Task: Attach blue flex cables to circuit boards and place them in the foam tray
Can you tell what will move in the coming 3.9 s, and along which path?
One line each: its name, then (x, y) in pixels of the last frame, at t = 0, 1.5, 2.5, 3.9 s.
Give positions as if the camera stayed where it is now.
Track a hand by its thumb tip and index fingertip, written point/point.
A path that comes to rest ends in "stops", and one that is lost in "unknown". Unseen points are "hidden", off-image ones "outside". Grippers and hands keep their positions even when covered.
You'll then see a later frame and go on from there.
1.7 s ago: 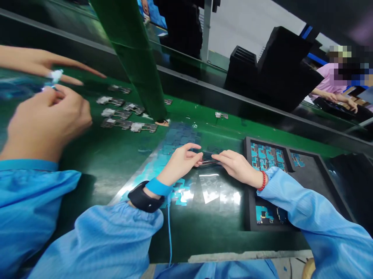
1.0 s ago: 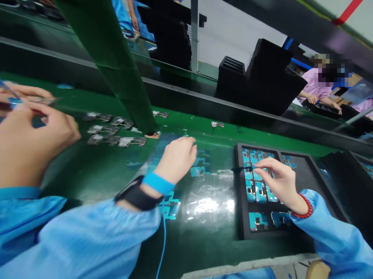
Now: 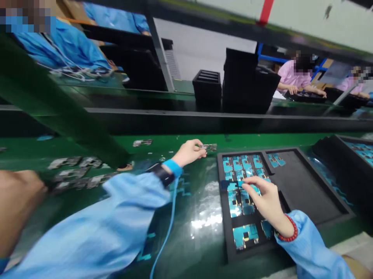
circuit board with metal shields: (207, 147) (193, 208) (194, 208) (198, 209)
blue flex film piece: (231, 185) (202, 216) stops
left hand: (209, 149)/(207, 149) (197, 229)/(200, 209) (196, 229)/(197, 208) (199, 227)/(199, 207)
right hand: (244, 186)/(243, 187) (223, 211)/(223, 212) stops

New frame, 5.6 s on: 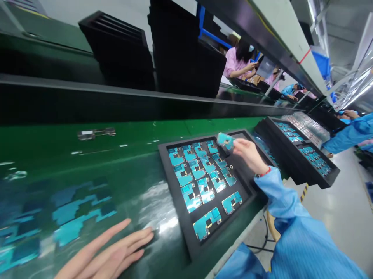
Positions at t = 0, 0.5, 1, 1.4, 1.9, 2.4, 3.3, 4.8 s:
circuit board with metal shields: (225, 141) (237, 140) (239, 141) (232, 142) stops
blue flex film piece: (224, 140) (237, 140) (239, 141) (232, 142) stops
circuit board with metal shields: (96, 134) (96, 134) (96, 134) (96, 134) (113, 135) hidden outside (112, 231)
blue flex film piece: (82, 225) (82, 225) (82, 225) (82, 225) hidden hidden (79, 216) (128, 231)
right hand: (231, 144)/(231, 146) (237, 133)/(236, 133) (237, 145)/(239, 141) (222, 140)/(222, 134) (127, 130)/(130, 125) (60, 211)/(73, 195) (106, 215)/(99, 218) (157, 213)/(157, 211)

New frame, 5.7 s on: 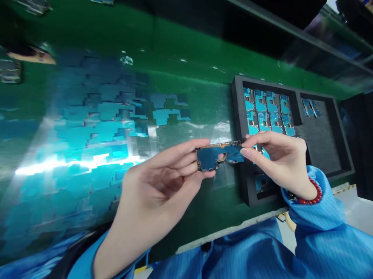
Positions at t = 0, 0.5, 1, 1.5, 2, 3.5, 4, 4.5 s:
circuit board with metal shields: (219, 153) (218, 154) (219, 154) (219, 153) (218, 153) (325, 106) (324, 110) (316, 109)
blue flex film piece: (217, 156) (217, 157) (217, 157) (217, 156) (217, 155) (325, 106) (324, 110) (316, 109)
left hand: (212, 168)/(213, 143) (214, 168)/(210, 144) (216, 169)/(211, 144) (214, 169)/(210, 144) (218, 160)/(211, 144) unknown
right hand: (242, 151)/(243, 152) (241, 151)/(241, 150) (241, 151)/(241, 151) (241, 150)/(241, 152) (239, 151)/(240, 152) (335, 110)/(327, 113) (335, 110)/(335, 110) (326, 103)/(326, 102)

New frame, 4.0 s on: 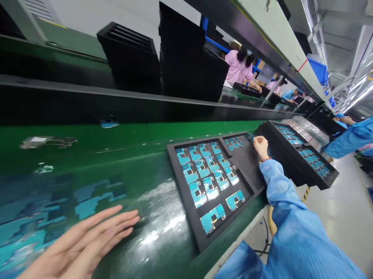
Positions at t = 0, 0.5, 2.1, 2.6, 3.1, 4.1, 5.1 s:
circuit board with metal shields: (249, 138) (244, 139) hidden (242, 141) stops
blue flex film piece: (249, 138) (244, 139) hidden (242, 141) stops
blue-covered circuit board: (109, 124) (109, 124) (184, 119) (238, 158) stops
circuit board with metal shields: (48, 143) (48, 143) (48, 143) (48, 143) (48, 143) (21, 230) (12, 221)
right hand: (253, 137)/(254, 136) (245, 135)/(246, 133) (187, 131)/(181, 110) (241, 166)/(236, 154) (232, 155)/(227, 146) (88, 204)/(107, 196) (129, 185)/(111, 189)

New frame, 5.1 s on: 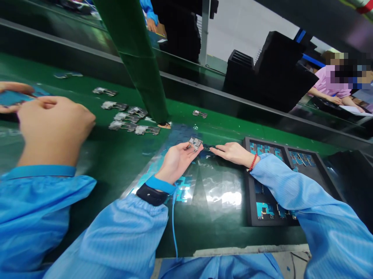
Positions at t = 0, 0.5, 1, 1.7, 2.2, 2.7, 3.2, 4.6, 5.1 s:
circuit board with metal shields: (196, 144) (201, 146) (221, 156) (227, 163) (228, 164) (234, 160) stops
blue flex film piece: (209, 151) (220, 157) (245, 157) (253, 161) (243, 161) (243, 164) (234, 169) stops
left hand: (189, 139)/(194, 137) (196, 143)/(201, 144) (219, 158)/(217, 156) (228, 167)/(221, 161) (226, 167)/(218, 165) (228, 164)/(225, 160) (233, 175)/(232, 163) (233, 178)/(231, 165) (232, 173)/(231, 166)
right hand: (220, 151)/(212, 150) (229, 157)/(230, 161) (255, 164)/(253, 164) (257, 164)/(255, 166) (255, 164)/(257, 165) (254, 164)/(255, 165) (246, 168)/(248, 169) stops

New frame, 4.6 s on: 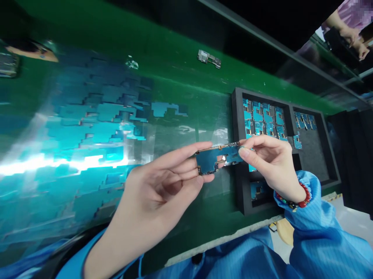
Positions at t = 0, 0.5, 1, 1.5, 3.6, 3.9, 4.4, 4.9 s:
circuit board with metal shields: (219, 156) (218, 155) (217, 156) (216, 155) (305, 143) hidden hidden hidden
blue flex film piece: (217, 159) (217, 158) (216, 158) (214, 157) (305, 143) hidden hidden hidden
circuit board with metal shields: (209, 59) (209, 59) (209, 59) (209, 59) (209, 59) (209, 59) (260, 70) (207, 83)
left hand: (215, 173)/(212, 146) (214, 164)/(212, 146) (213, 164)/(211, 148) (210, 167)/(210, 146) (196, 140)/(195, 139) (200, 153)/(200, 149) (174, 125)/(182, 138) (174, 123)/(175, 106)
right hand: (238, 150)/(242, 153) (239, 151)/(242, 153) (238, 152)/(242, 155) (238, 152)/(241, 155) (303, 148)/(303, 133) (273, 94)/(271, 88) (248, 77)/(249, 81) (213, 91)/(221, 89)

